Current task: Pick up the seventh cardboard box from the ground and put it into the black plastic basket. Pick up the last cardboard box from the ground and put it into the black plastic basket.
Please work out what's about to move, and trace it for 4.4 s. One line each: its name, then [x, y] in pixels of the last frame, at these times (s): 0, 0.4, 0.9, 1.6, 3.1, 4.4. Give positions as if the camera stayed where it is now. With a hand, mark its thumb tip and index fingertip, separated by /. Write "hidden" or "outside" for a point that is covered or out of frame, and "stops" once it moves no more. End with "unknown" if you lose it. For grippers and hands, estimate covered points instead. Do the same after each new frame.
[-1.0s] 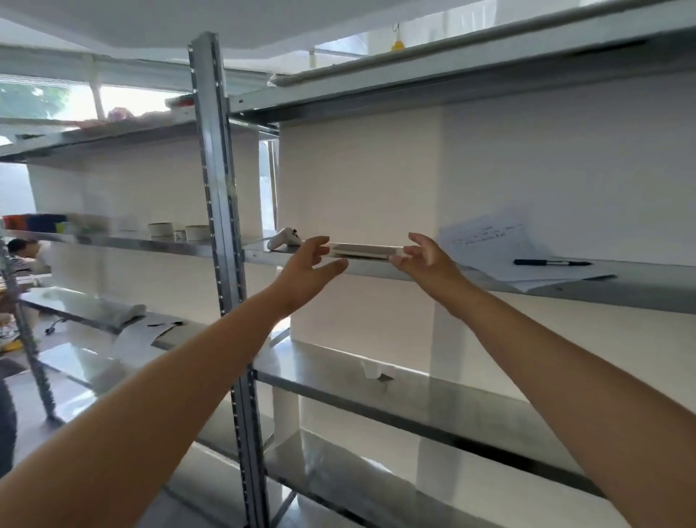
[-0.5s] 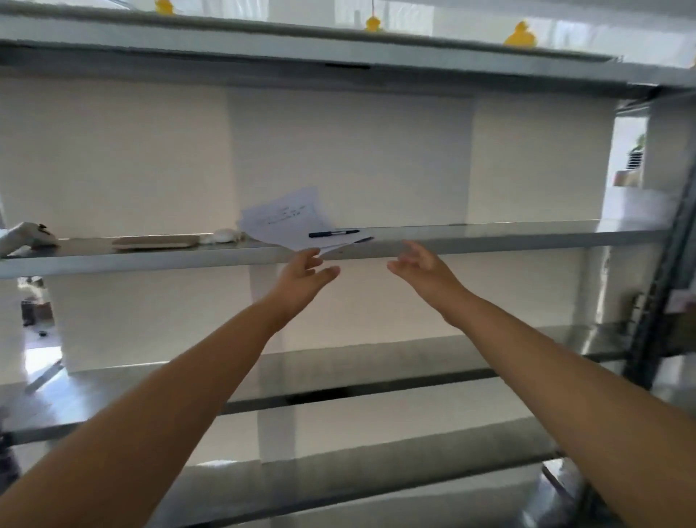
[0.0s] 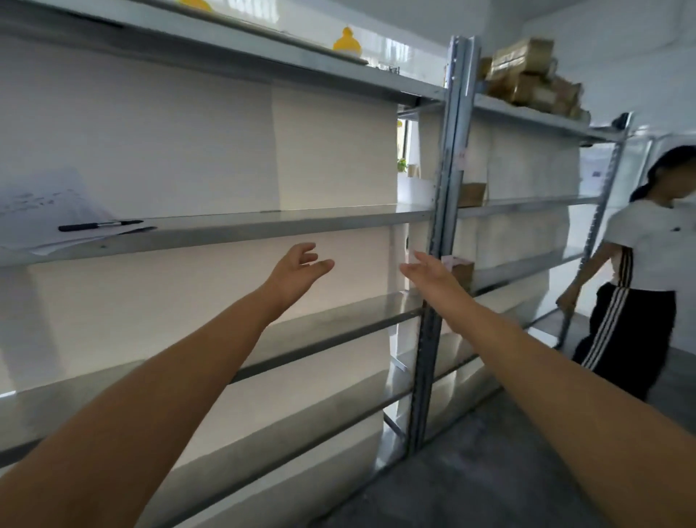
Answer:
small cardboard box with black print and white label: hidden outside outside outside [498, 395] [395, 259]
left hand: [330, 258]/[316, 244] [429, 286]/[414, 272] [460, 308]/[454, 299] [464, 399]/[455, 392] [484, 389]/[487, 387] [373, 243]/[348, 235]
right hand: [399, 260]/[410, 250] [479, 286]/[478, 283] [503, 320]/[522, 320] [512, 438]/[525, 443] [526, 407]/[514, 412] [402, 255]/[394, 267]

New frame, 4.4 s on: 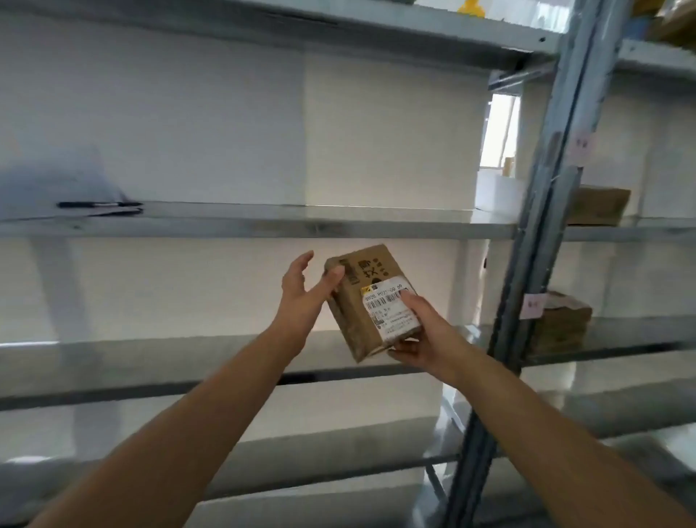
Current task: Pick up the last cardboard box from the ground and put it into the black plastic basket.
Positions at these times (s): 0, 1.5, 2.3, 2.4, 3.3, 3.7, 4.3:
small cardboard box with black print and white label: [372, 302] outside outside outside outside outside outside
left hand: [343, 270]/[323, 251] outside outside outside outside outside outside
right hand: [400, 294]/[386, 309] outside outside outside outside outside outside

